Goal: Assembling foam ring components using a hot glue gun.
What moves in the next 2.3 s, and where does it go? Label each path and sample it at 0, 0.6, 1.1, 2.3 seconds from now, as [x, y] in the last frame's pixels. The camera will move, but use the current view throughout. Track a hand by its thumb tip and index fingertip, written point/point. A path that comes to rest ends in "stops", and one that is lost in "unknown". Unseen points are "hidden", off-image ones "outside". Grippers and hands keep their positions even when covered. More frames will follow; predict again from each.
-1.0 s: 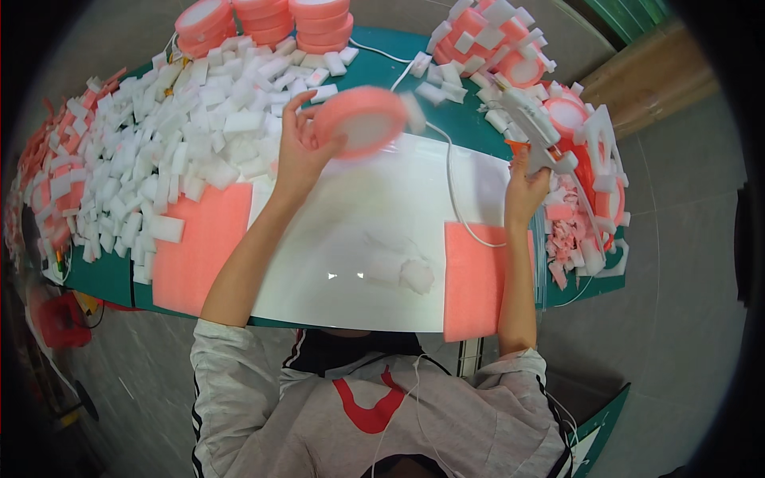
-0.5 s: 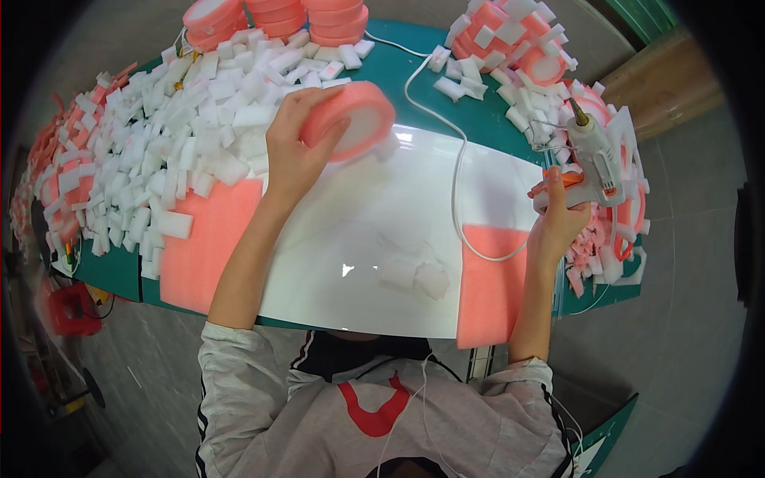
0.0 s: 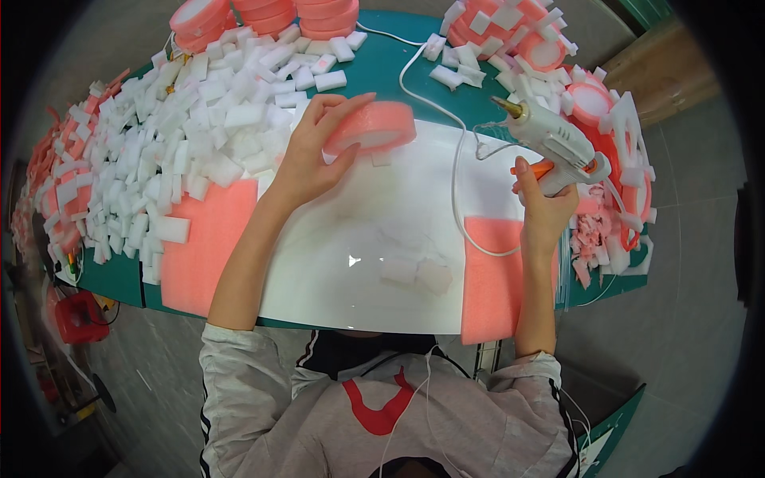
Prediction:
white hot glue gun: [555, 142] [506, 144] [490, 142] hidden
right hand: [515, 159]/[533, 159] [491, 166]/[510, 160] [476, 171]/[501, 158] unknown

